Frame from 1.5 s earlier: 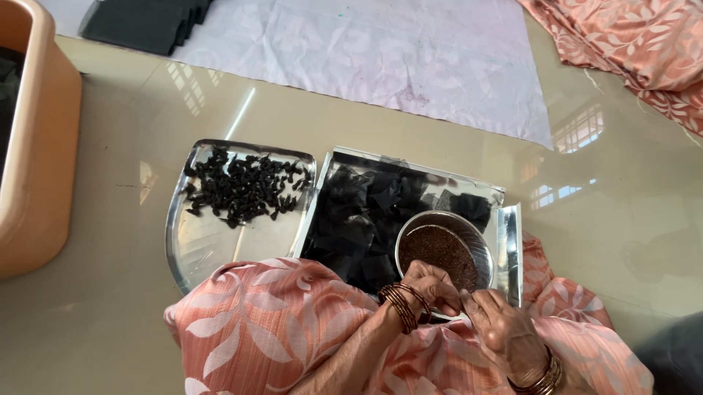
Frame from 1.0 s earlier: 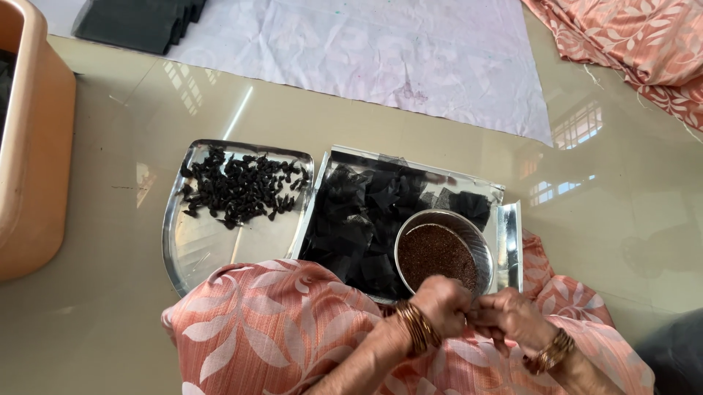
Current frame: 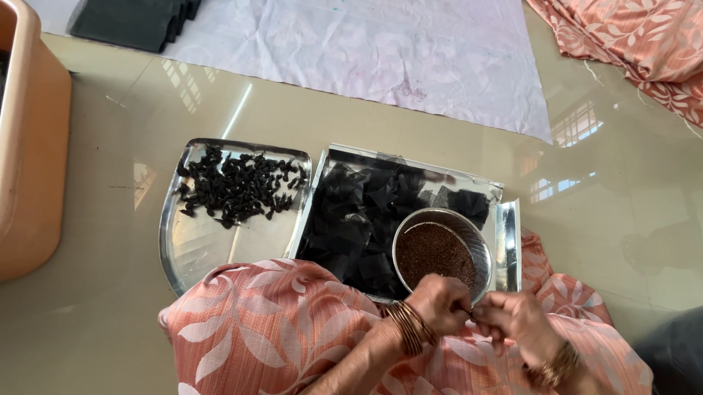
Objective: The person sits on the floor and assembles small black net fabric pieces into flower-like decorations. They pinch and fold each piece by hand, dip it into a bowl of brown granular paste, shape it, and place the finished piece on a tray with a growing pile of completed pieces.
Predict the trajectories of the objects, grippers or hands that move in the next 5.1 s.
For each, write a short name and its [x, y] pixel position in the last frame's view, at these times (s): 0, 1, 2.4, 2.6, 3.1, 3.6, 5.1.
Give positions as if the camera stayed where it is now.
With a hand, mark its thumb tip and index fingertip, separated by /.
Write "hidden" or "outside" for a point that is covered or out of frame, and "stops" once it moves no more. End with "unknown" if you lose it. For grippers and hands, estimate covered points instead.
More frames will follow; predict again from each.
small black net fabric piece: [469, 313] [448, 308] [444, 311] [449, 311] [461, 311] [449, 318] [469, 304]
left hand: [465, 314]/[467, 317] [450, 309]/[447, 304] [440, 307]/[440, 302] [442, 307]/[448, 296] [449, 326]/[454, 318] [444, 319]/[445, 311] [470, 338]/[464, 318]
right hand: [475, 309]/[477, 322] [456, 307]/[455, 308] [458, 318]/[450, 309] [460, 324]/[456, 306] [457, 316]/[449, 320] [461, 328]/[458, 318] [464, 309]/[463, 318]

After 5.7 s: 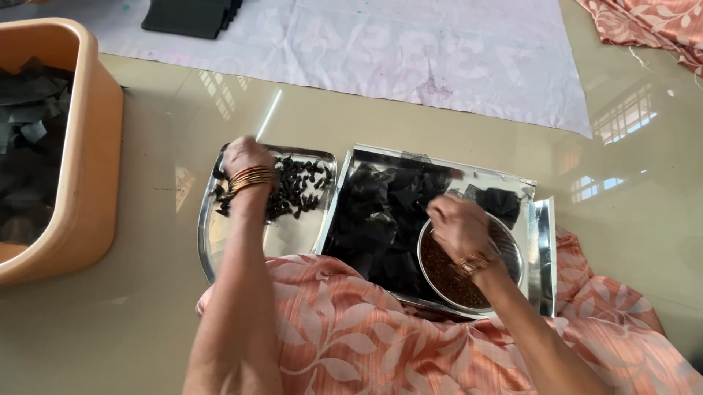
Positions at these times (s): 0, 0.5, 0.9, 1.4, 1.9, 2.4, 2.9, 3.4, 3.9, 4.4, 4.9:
small black net fabric piece: hidden hidden [412, 205] [473, 265] [477, 268] [466, 256] [457, 261] [461, 276] stops
left hand: [263, 149]/[256, 152] [233, 182]/[231, 183] [307, 172]/[307, 185] [459, 254]/[452, 260] [463, 264]/[456, 266] [454, 260]/[454, 252] [446, 261]/[446, 257] [453, 276]/[456, 272] [455, 279]/[459, 275] [452, 281]/[454, 277] [454, 275]/[451, 274]
right hand: [430, 207]/[433, 211] [405, 193]/[406, 206] [421, 197]/[421, 197] [494, 255]/[487, 265] [494, 258]/[492, 279] [453, 296]/[456, 283] [480, 268]/[478, 276] [470, 272]/[468, 277] [474, 266]/[467, 259] [476, 267]/[473, 266] [472, 272]/[471, 270]

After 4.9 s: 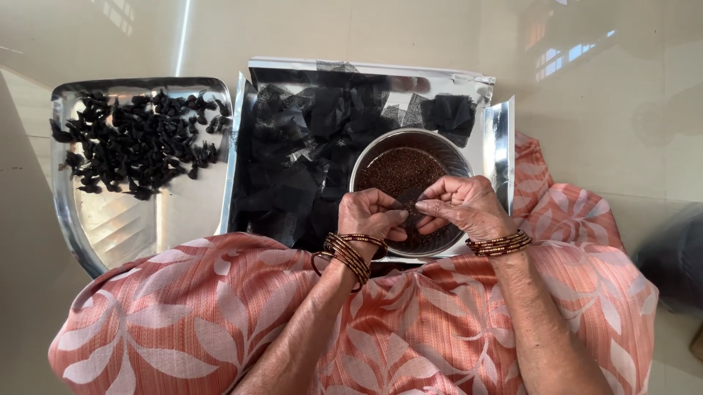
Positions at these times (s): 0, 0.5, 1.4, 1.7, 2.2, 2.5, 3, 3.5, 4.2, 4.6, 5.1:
small black net fabric piece: [412, 210] [408, 201] [413, 198] [410, 198] [408, 207] [408, 201] [414, 192] [413, 194] [421, 200] [430, 203] [434, 216]
left hand: [402, 210]/[399, 209] [396, 199]/[399, 204] [394, 196]/[402, 188] [396, 195]/[400, 188] [396, 206]/[401, 199] [401, 200]/[395, 188] [409, 188]/[405, 188] [404, 190]/[404, 192] [414, 194]/[408, 195] [421, 201]/[417, 201] [428, 214]/[423, 210]
right hand: [421, 204]/[421, 200] [422, 202]/[421, 200] [441, 199]/[426, 189] [426, 206]/[418, 193] [413, 212]/[410, 198] [414, 206]/[408, 198] [419, 197]/[415, 189] [419, 195]/[413, 190] [428, 199]/[421, 195] [435, 198]/[432, 194] [442, 208]/[439, 206]

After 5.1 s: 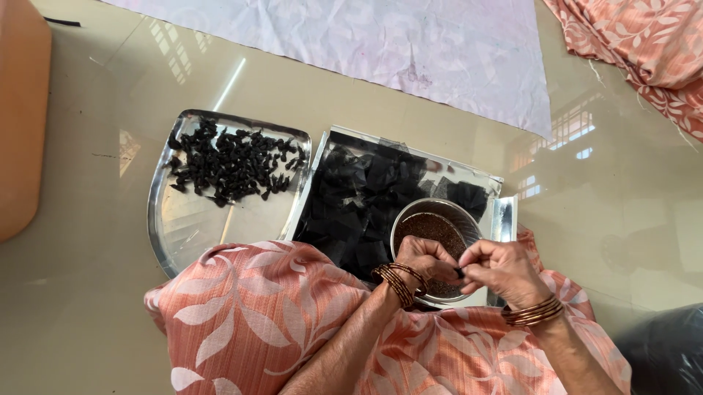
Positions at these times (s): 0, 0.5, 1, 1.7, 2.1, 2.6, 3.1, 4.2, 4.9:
small black net fabric piece: [459, 272] [463, 300] [468, 296] [480, 288] [466, 295] [470, 294] [465, 293] [463, 309] [475, 314]
left hand: [453, 270]/[450, 266] [455, 287]/[459, 286] [462, 306]/[466, 296] [470, 294]/[477, 282] [456, 288]/[460, 292] [474, 332]/[471, 292] [460, 296]/[461, 295] [461, 315]/[462, 311] [472, 306]/[473, 311]
right hand: [467, 266]/[464, 264] [488, 313]/[469, 290] [473, 301]/[475, 284] [487, 280]/[480, 290] [481, 300]/[469, 285] [474, 299]/[478, 306] [483, 311]/[473, 288] [471, 326]/[463, 311] [468, 334]/[486, 326]

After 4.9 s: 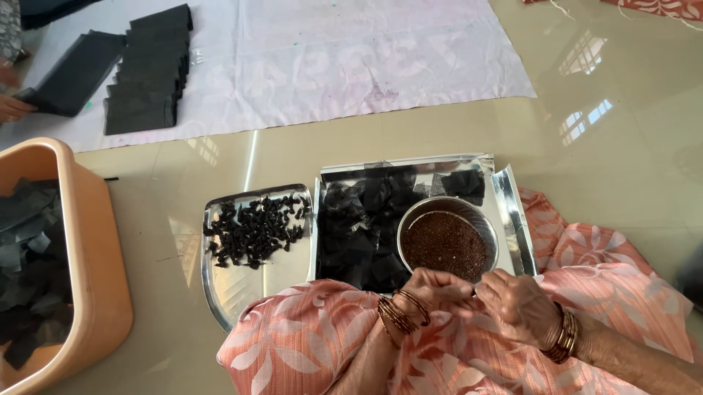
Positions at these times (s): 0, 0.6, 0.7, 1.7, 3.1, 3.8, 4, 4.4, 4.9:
small black net fabric piece: [473, 292] [486, 306] [485, 311] hidden hidden hidden hidden hidden hidden
small black net fabric piece: hidden hidden hidden [368, 204] [429, 243] [428, 233] [428, 231] [427, 233] [432, 242]
left hand: [465, 286]/[468, 291] [474, 315]/[476, 304] [474, 308]/[473, 305] [328, 206]/[319, 198] [414, 241]/[407, 245] [412, 231]/[408, 234] [410, 231]/[409, 230] [411, 232]/[410, 232] [422, 248]/[422, 236]
right hand: [475, 312]/[491, 299] [490, 311]/[491, 316] [492, 313]/[494, 316] [371, 202]/[380, 212] [434, 230]/[438, 234] [444, 237]/[444, 238] [444, 234]/[445, 235] [441, 227]/[439, 239] [432, 240]/[438, 238]

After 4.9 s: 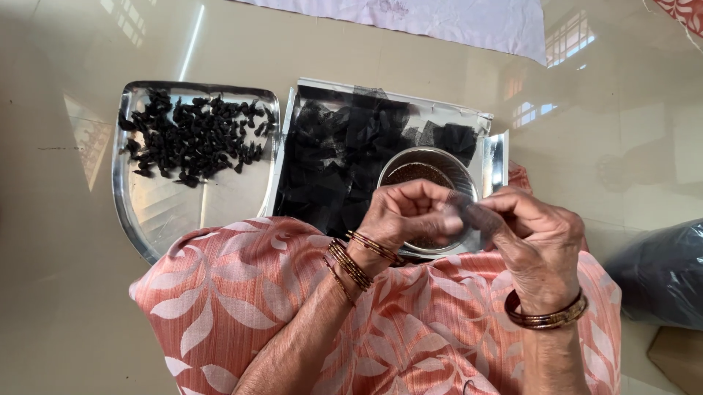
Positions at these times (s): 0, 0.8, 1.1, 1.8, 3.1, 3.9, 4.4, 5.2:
small black net fabric piece: [466, 215] [452, 219] [458, 219] [446, 212] [443, 213] [422, 207] [427, 219] [436, 221]
left hand: [452, 220]/[453, 205] [450, 222]/[446, 219] [451, 224]/[441, 224] [449, 230]/[427, 233] [423, 207]/[426, 202] [408, 204]/[412, 200] [421, 215]/[427, 211] [426, 219]/[432, 214]
right hand: [469, 213]/[473, 212] [466, 211]/[467, 213] [479, 211]/[477, 219] [460, 211]/[465, 219] [460, 207]/[462, 209] [440, 229]/[439, 243] [437, 211]/[438, 212] [457, 209]/[449, 201]

